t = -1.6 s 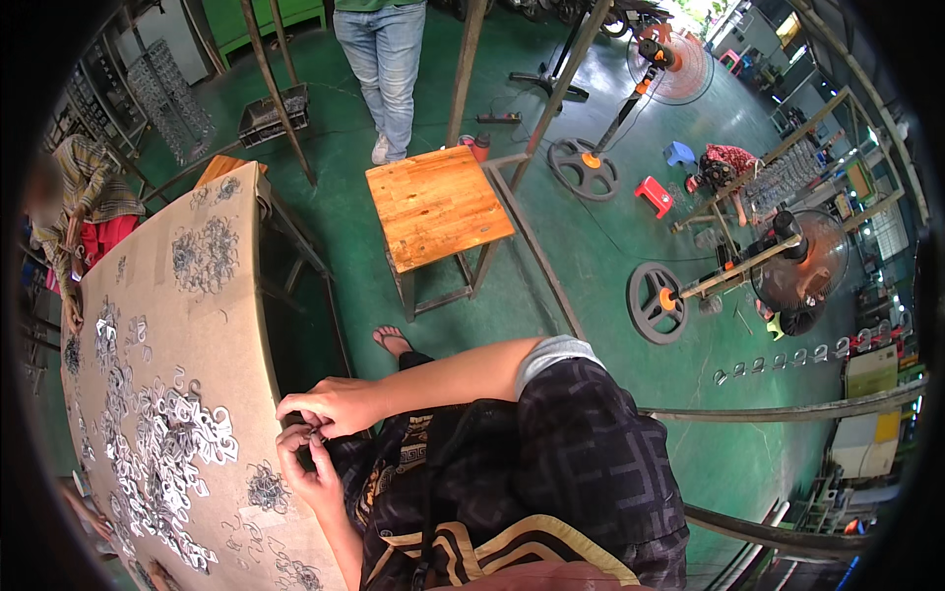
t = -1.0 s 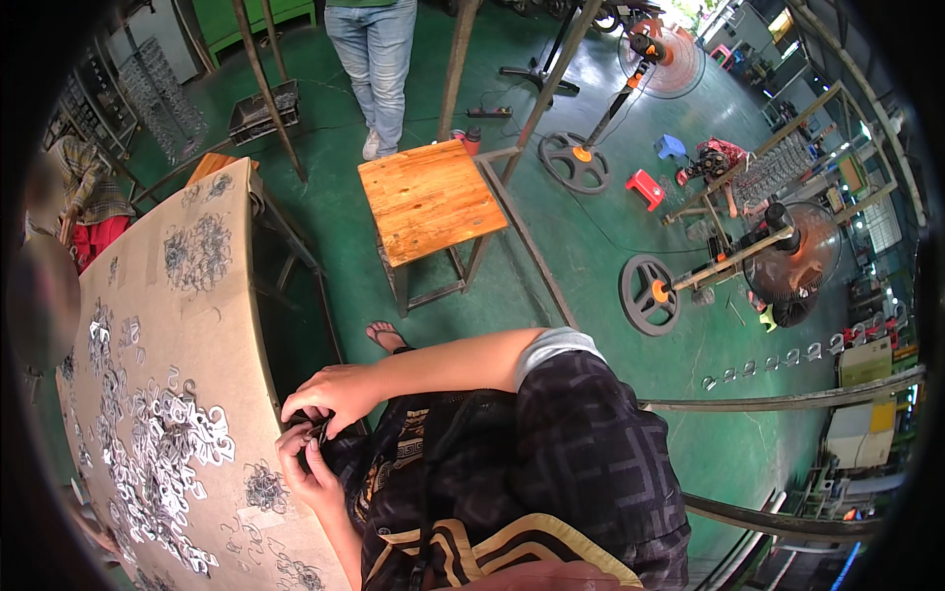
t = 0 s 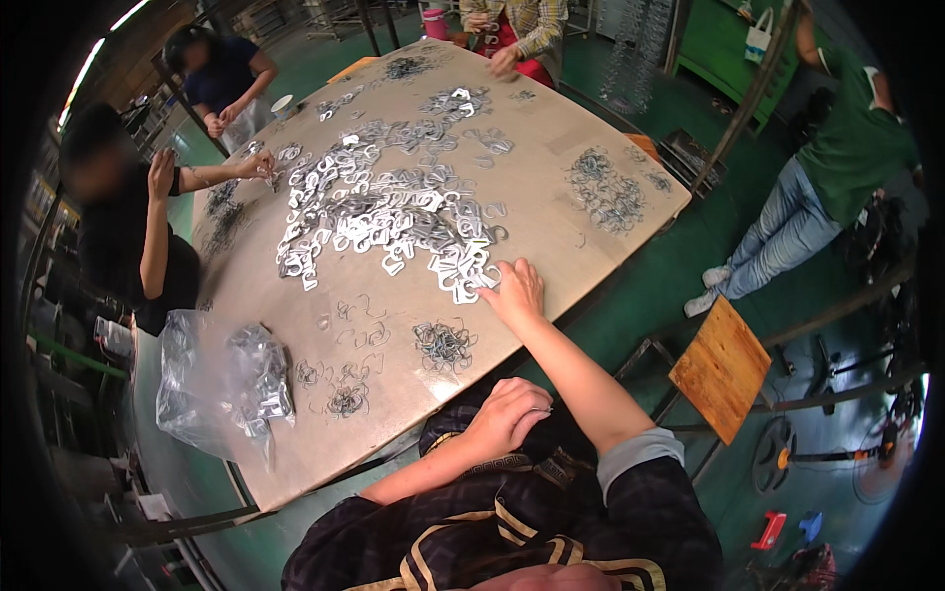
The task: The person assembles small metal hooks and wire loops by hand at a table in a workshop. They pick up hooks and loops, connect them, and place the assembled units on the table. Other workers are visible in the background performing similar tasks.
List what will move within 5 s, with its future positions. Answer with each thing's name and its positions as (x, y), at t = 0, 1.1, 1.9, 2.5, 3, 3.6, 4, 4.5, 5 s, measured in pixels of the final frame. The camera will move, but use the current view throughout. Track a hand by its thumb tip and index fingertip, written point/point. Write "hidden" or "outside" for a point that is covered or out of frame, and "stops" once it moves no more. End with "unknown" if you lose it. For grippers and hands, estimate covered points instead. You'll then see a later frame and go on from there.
bunch of linked metal hooks and wire loops: (540, 411) (531, 361) (552, 362) (548, 369) (539, 373) (541, 370) (537, 388) (524, 367) (526, 378)
flat silver metal hook: (486, 279) (533, 345) hidden hidden hidden hidden hidden hidden hidden
flat silver metal hook: hidden hidden hidden (504, 295) (504, 295) (504, 295) (505, 291) (519, 319) (524, 371)
left hand: (544, 415)/(543, 409) (536, 375)/(532, 370) (510, 301)/(494, 277) (383, 329)/(381, 332) (448, 335)/(449, 333) (534, 376)/(533, 368) (535, 389)/(535, 384) (524, 367)/(521, 359) (527, 394)/(526, 387)
right hand: (484, 290)/(500, 268) (549, 357)/(541, 324) (575, 362)/(569, 340) (565, 370)/(558, 346) (551, 374)/(550, 339) (554, 371)/(554, 331) (516, 299)/(519, 281) (527, 322)/(531, 314) (536, 378)/(536, 370)

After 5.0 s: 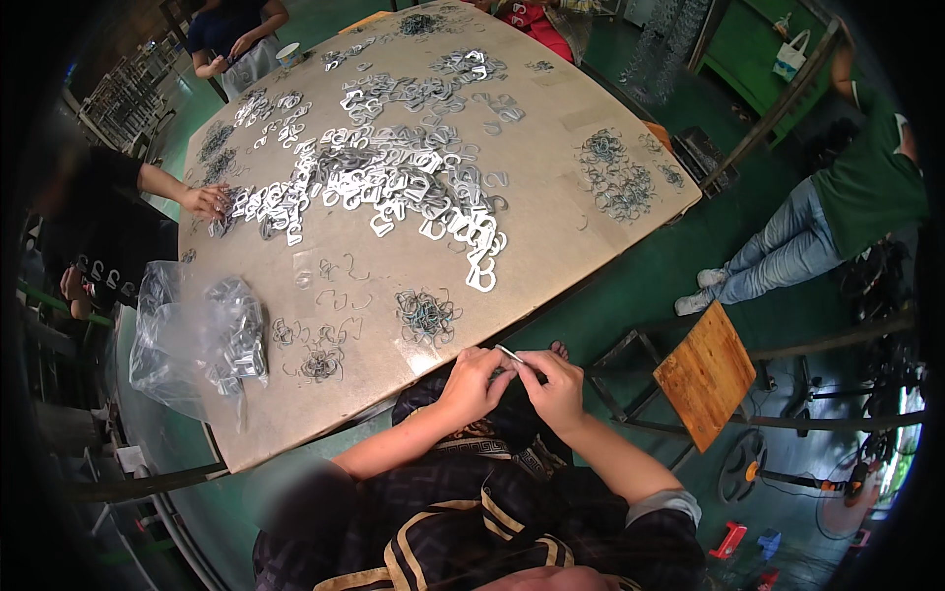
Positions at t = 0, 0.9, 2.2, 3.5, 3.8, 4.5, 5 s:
flat silver metal hook: hidden (481, 277) (481, 277) (515, 324) (516, 333) hidden hidden
left hand: (508, 377)/(508, 370) (455, 263)/(452, 259) (502, 366)/(502, 361) (517, 361)/(512, 355) (521, 363)/(514, 355) (426, 324)/(425, 318) (327, 292)/(330, 295)
right hand: (521, 362)/(522, 354) (534, 363)/(535, 357) (520, 366)/(526, 336) (531, 322)/(532, 318) (533, 343)/(532, 339) (541, 356)/(540, 350) (534, 358)/(534, 352)

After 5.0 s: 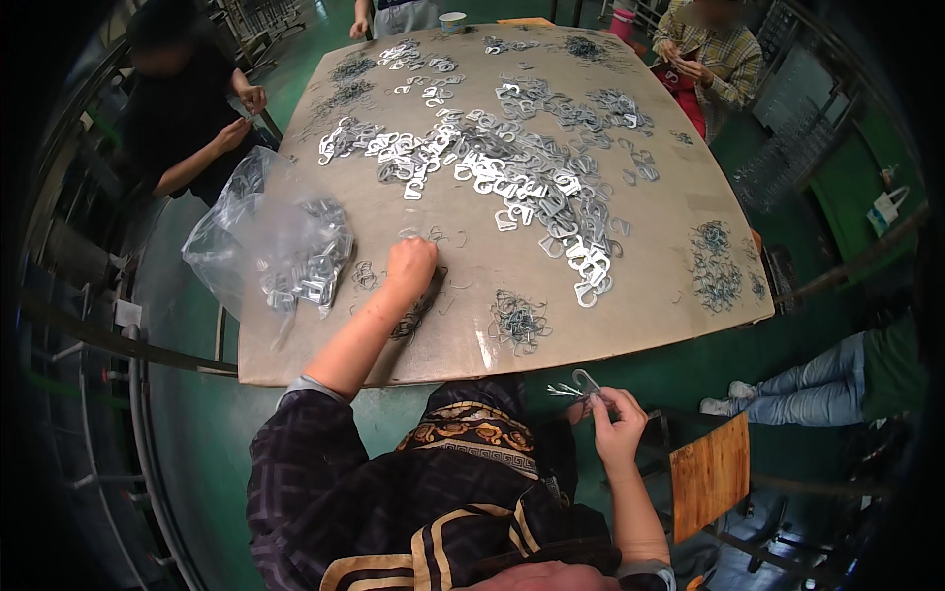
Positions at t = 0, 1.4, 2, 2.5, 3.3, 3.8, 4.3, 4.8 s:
flat silver metal hook: (586, 294) (586, 294) (593, 333) (589, 372) hidden hidden hidden hidden
left hand: (422, 256)/(422, 260) (577, 403)/(576, 401) (576, 398)/(578, 390) (577, 406)/(579, 395) (499, 278)/(489, 246) (406, 290)/(407, 278) (459, 256)/(459, 255) (563, 382)/(562, 372)
right hand: (596, 397)/(599, 392) (601, 325)/(611, 313) (603, 328)/(607, 327) (600, 385)/(605, 373) (601, 397)/(604, 391) (596, 399)/(600, 392) (590, 405)/(596, 395) (588, 400)/(604, 373)

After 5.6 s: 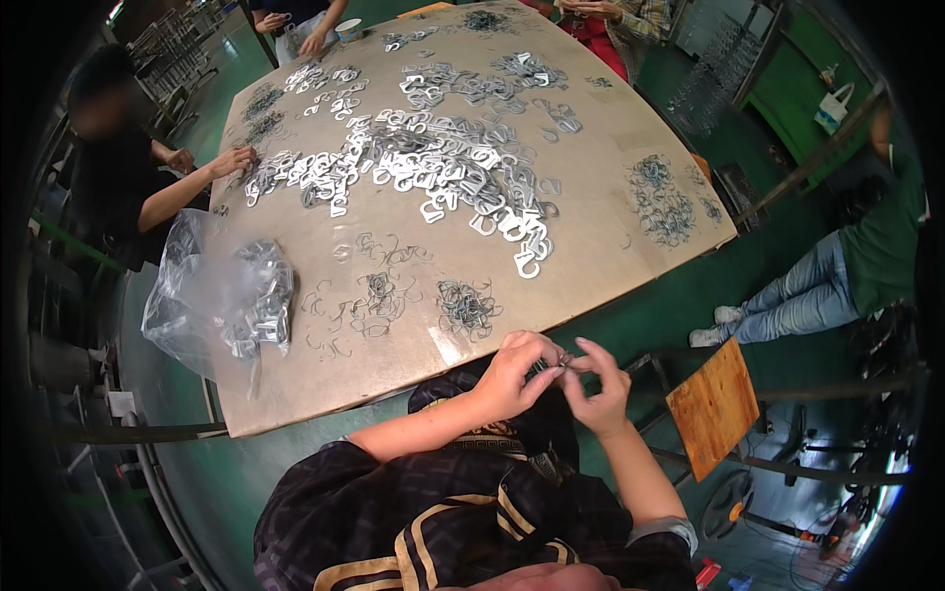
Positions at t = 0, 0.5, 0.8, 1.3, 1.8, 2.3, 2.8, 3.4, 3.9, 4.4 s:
bunch of linked metal hooks and wire loops: (558, 363) (547, 381) (545, 376) (551, 364) (546, 364) (543, 363) (535, 366) (540, 365) (541, 373) (540, 386)
flat silver metal hook: (527, 264) (529, 264) (546, 280) (554, 343) hidden hidden hidden hidden hidden hidden
left hand: (556, 375)/(552, 366) (554, 389)/(552, 381) (549, 385)/(546, 378) (547, 373)/(544, 365) (385, 253)/(388, 247) (357, 236)/(363, 236) (403, 299)/(400, 297) (539, 374)/(535, 366) (545, 379)/(543, 372) (543, 392)/(542, 385)
right hand: (572, 367)/(582, 337) (537, 278)/(529, 251) (557, 280)/(561, 273) (566, 345)/(568, 350) (575, 358)/(579, 361) (572, 362)/(575, 361) (562, 367)/(564, 367) (550, 370)/(555, 365) (568, 316)/(568, 310) (553, 246)/(555, 236)

